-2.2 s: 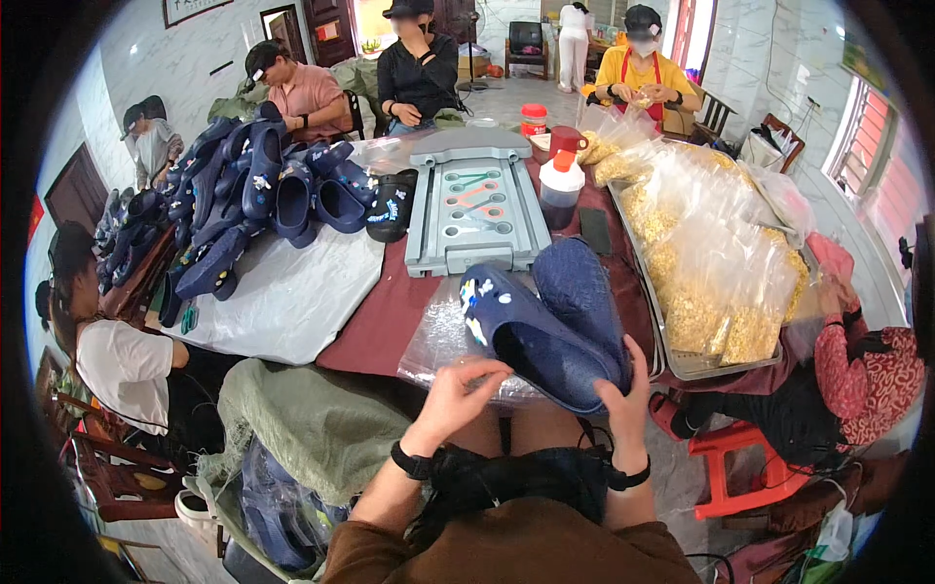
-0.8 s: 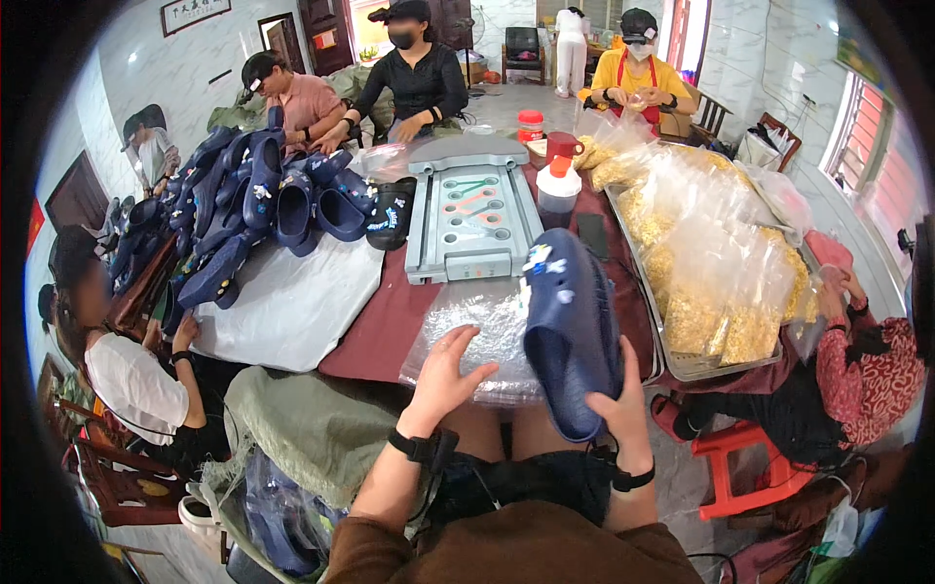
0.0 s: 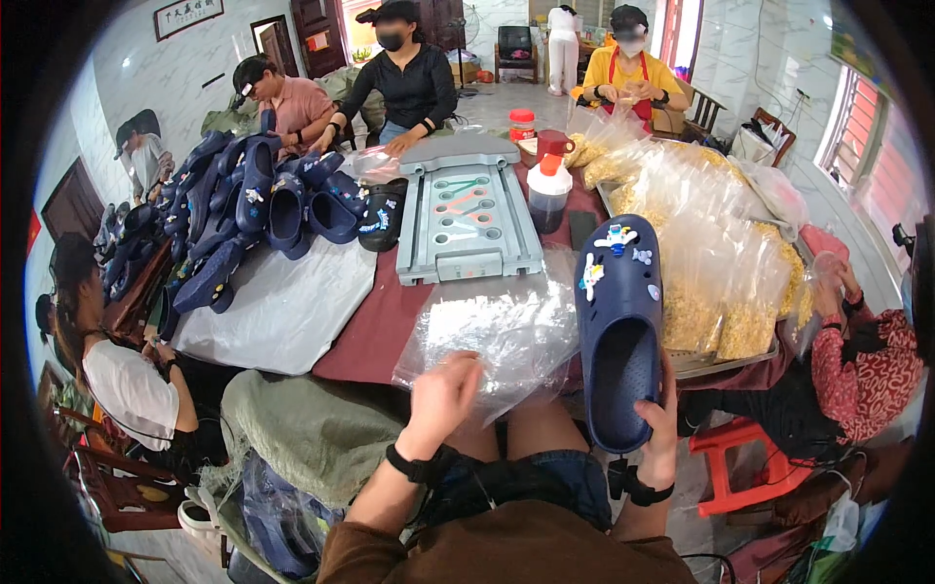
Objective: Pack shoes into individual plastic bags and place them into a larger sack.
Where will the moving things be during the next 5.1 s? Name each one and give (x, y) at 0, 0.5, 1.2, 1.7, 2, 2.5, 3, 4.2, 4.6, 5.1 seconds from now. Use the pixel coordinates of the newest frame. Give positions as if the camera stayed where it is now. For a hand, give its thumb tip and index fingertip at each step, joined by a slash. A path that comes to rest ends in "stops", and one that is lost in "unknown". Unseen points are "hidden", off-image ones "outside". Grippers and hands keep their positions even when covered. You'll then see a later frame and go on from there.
pair of navy clogs with charms: (619, 328) (596, 330) (547, 390) (536, 402) (550, 393) (551, 391) (568, 349) (542, 372) (567, 349) (564, 344)
clear plastic bag: (494, 339) (445, 294) (457, 282) (449, 270) (446, 283) (429, 279) (414, 262) (433, 289) (442, 299) (448, 306)
left hand: (477, 371)/(476, 370) (459, 362)/(453, 356) (478, 359)/(477, 326) (445, 318)/(449, 316) (437, 323)/(433, 320) (445, 326)/(433, 316) (420, 333)/(426, 321) (416, 327)/(411, 317) (523, 380)/(510, 334) (485, 417)/(478, 362)
right hand: (641, 406)/(659, 348) (622, 411)/(642, 350) (617, 469)/(616, 382) (595, 478)/(599, 394) (593, 463)/(611, 384) (597, 463)/(617, 384) (606, 441)/(629, 363) (580, 441)/(604, 367) (598, 436)/(636, 358) (580, 413)/(621, 349)

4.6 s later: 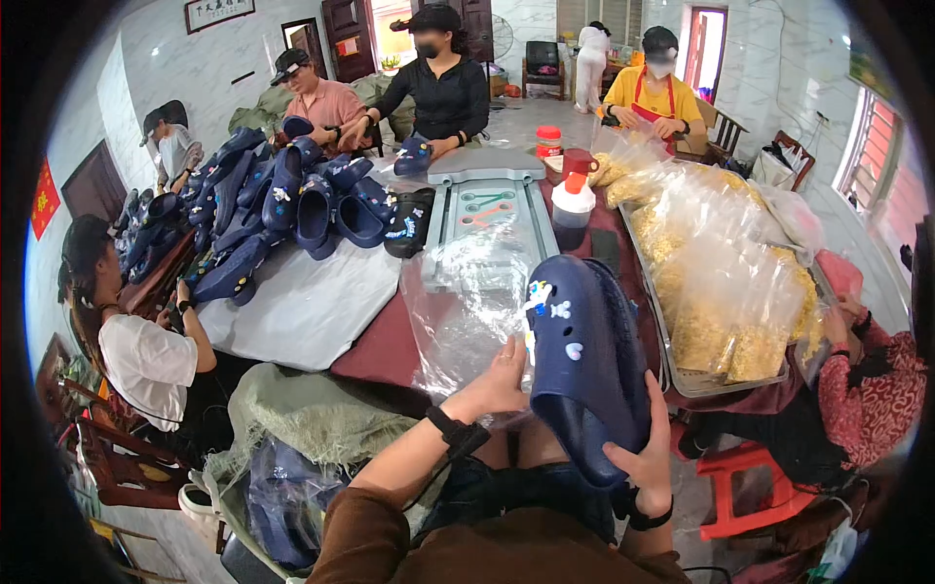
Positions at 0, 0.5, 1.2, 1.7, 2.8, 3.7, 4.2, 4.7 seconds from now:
pair of navy clogs with charms: (586, 362) (583, 357) (542, 422) (546, 411) (527, 393) (508, 377) (454, 359) (433, 353)
clear plastic bag: (467, 307) (472, 314) (466, 294) (451, 293) (433, 287) (467, 301) (437, 301) (432, 301)
left hand: (540, 391)/(531, 345) (500, 424)/(498, 371) (483, 377)/(489, 351) (458, 362)/(469, 334) (513, 396)/(540, 359) (468, 383)/(437, 344) (421, 377)/(366, 354) (475, 444)/(397, 376)
right hand: (610, 448)/(651, 375) (594, 425)/(637, 365) (612, 493)/(612, 407) (601, 479)/(613, 400) (558, 465)/(583, 393) (525, 438)/(568, 371) (459, 417)/(502, 355) (464, 414)/(465, 367)

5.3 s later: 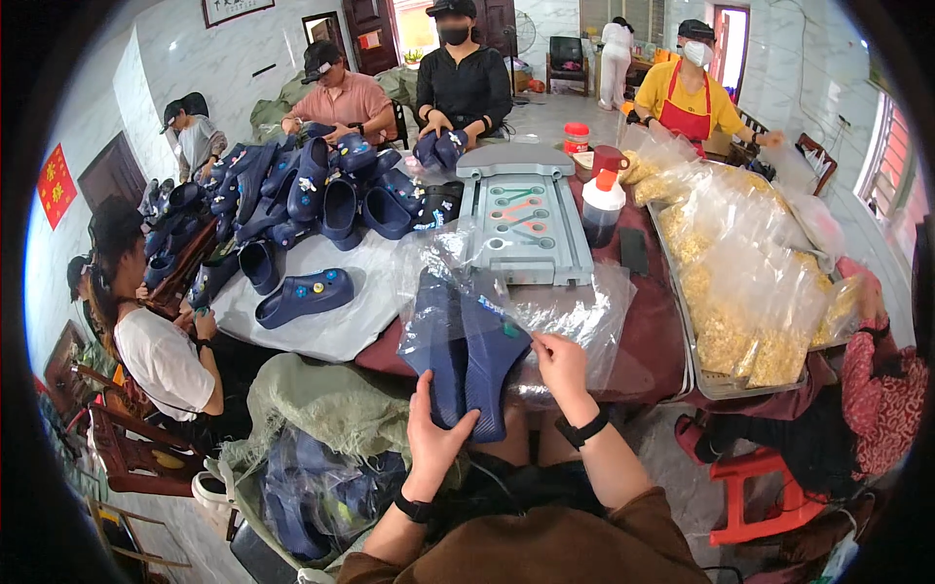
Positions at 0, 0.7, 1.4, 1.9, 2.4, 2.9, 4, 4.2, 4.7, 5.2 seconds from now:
pair of navy clogs with charms: (460, 347) (471, 342) (463, 336) (485, 338) (477, 331) (474, 334) (545, 331) (545, 329) (540, 332) (460, 378)
clear plastic bag: (460, 292) (474, 301) (462, 302) (480, 314) (474, 321) (479, 326) (548, 329) (551, 333) (547, 329) (494, 377)
left hand: (477, 415)/(426, 369) (520, 444)/(495, 385) (416, 366)/(391, 332) (433, 381)/(431, 359) (488, 437)/(452, 384) (507, 435)/(487, 387) (533, 422)/(497, 374) (529, 418)/(497, 374) (555, 423)/(508, 362) (446, 425)/(409, 375)
right hand: (536, 343)/(533, 335) (538, 367)/(539, 360) (478, 441)/(500, 367) (503, 421)/(543, 361) (494, 428)/(517, 369) (560, 366)/(560, 358) (567, 415)/(572, 405) (596, 413)/(601, 400) (532, 448)/(535, 400) (545, 470)/(545, 461)

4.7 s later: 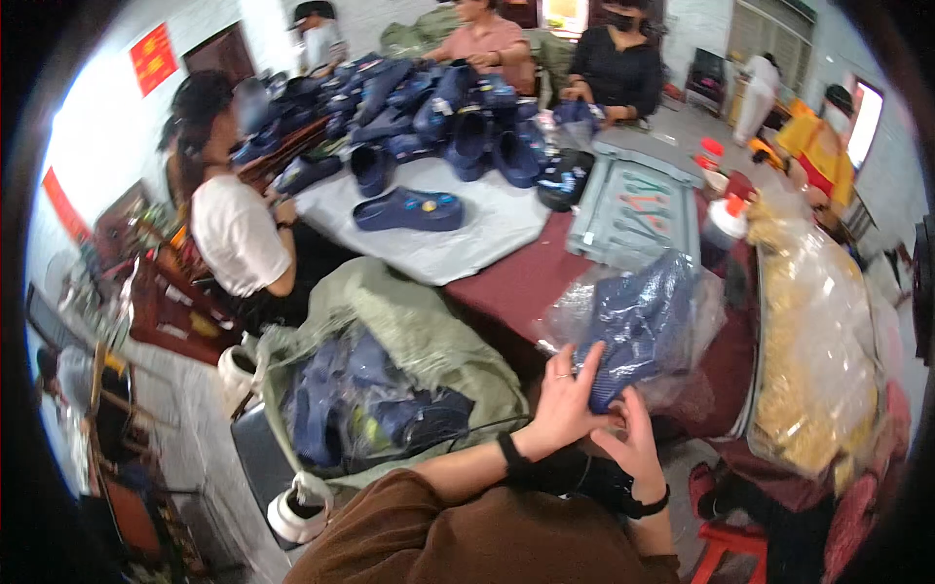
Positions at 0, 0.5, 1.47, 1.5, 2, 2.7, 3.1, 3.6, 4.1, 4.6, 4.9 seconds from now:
pair of navy clogs with charms: (638, 324) (569, 337) (278, 397) (280, 399) (355, 400) (322, 352) (343, 339) (330, 332) stops
clear plastic bag: (643, 324) (596, 348) (301, 405) (303, 407) (366, 402) (328, 371) (348, 350) (332, 341) stops
large green woven sack: (392, 365) (392, 365) (417, 354) (418, 356) (409, 340) (391, 350) (399, 343) (386, 348) (407, 348) stops
left hand: (614, 416)/(598, 341) (529, 380)/(513, 318) (220, 443)/(201, 401) (221, 441)/(202, 400) (307, 450)/(280, 406) (322, 392)/(310, 335) (336, 364)/(313, 308) (319, 410)/(314, 368) (163, 331)/(171, 316) (281, 195)/(298, 187) (398, 138)/(412, 136)
right hand: (587, 432)/(606, 388) (606, 456)/(611, 447) (508, 281)/(505, 272) (511, 282)/(505, 275) (479, 270)/(474, 251) (353, 397)/(339, 373) (394, 399)/(370, 353) (405, 417)/(379, 381) (435, 410)/(414, 374) (462, 409)/(446, 373) (528, 381)/(522, 354)

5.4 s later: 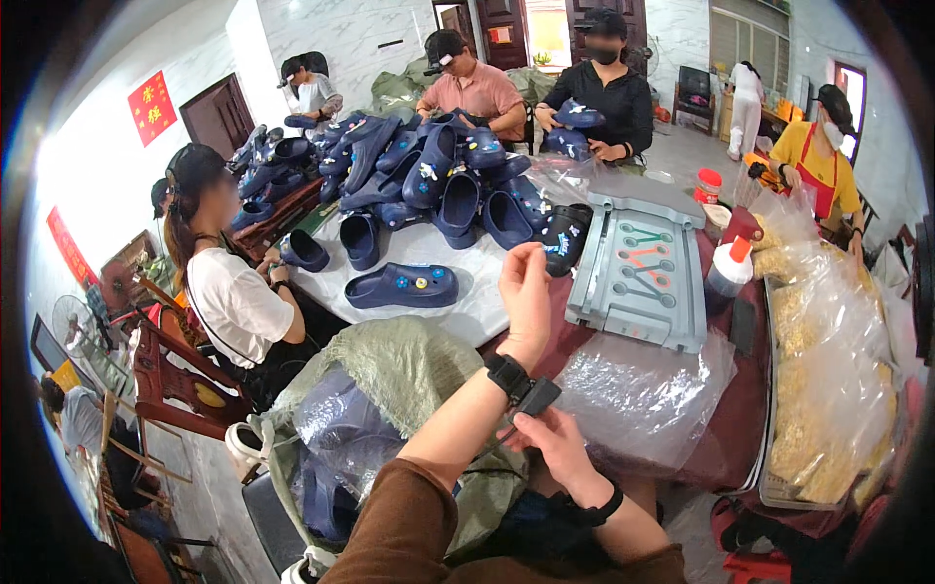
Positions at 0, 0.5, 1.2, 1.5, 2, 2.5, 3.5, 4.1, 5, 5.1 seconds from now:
pair of navy clogs with charms: (459, 207) (459, 207) (449, 213) (426, 237) (457, 265) (628, 324) (640, 415) (638, 414) (648, 405) (642, 401)
left hand: (540, 250)/(540, 248) (469, 250)/(456, 229) (445, 233)/(436, 239) (382, 239)/(375, 243) (417, 255)/(422, 260) (582, 323)/(590, 315) (616, 501)/(623, 440) (628, 462)/(618, 424) (606, 415)/(610, 415) (605, 407)/(609, 409)
right hand: (518, 415)/(511, 415) (559, 433)/(560, 408) (610, 431)/(612, 423) (612, 428)/(615, 419) (606, 421)/(607, 415) (631, 419)/(676, 358) (669, 464)/(701, 432) (672, 460)/(693, 432) (668, 451)/(682, 430) (658, 450)/(676, 428)

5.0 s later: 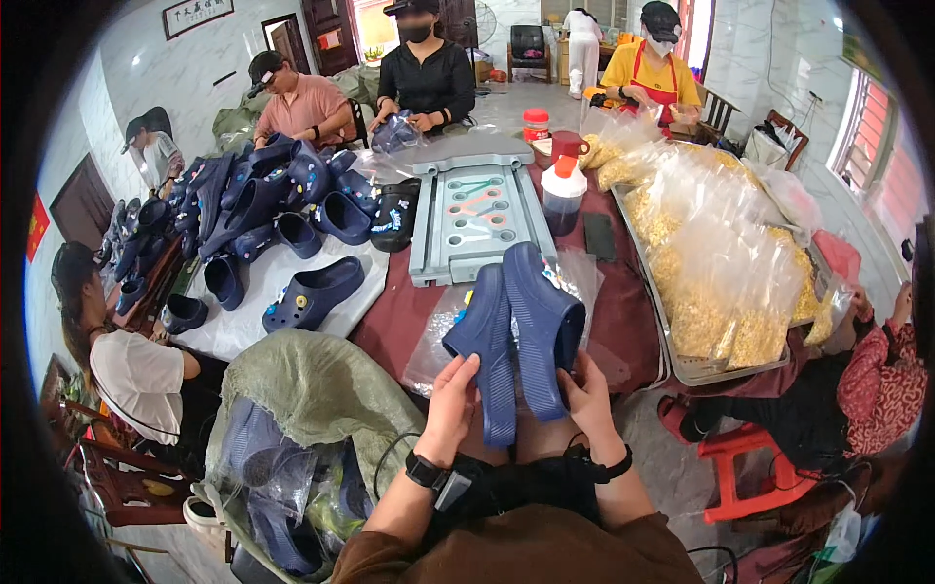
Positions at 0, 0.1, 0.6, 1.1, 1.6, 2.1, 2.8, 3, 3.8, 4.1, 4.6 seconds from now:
pair of navy clogs with charms: (514, 336) (509, 335) (520, 334) (533, 325) (598, 328) (621, 332) (599, 336) (576, 352) (490, 439) (483, 429) (441, 410)
clear plastic bag: (434, 343) (434, 343) (434, 343) (434, 343) (487, 340) (498, 352) (468, 339) (457, 333) (384, 295) (365, 306) (328, 303)
left hand: (475, 358)/(480, 358) (473, 352)/(479, 352) (498, 354)/(503, 364) (526, 364)/(530, 372) (476, 391)/(486, 361) (454, 358)/(460, 355) (407, 344)/(428, 347) (415, 337)/(433, 341) (379, 312)/(401, 308) (352, 324)/(371, 315) (301, 360)/(317, 349)
right hand: (557, 371)/(564, 348) (549, 374)/(558, 349) (547, 382)/(571, 342) (537, 388)/(597, 330) (625, 391)/(637, 355) (650, 400)/(655, 365) (637, 419)/(649, 365) (633, 447)/(648, 366) (588, 504)/(566, 406) (564, 486)/(549, 398) (523, 466)/(507, 375)

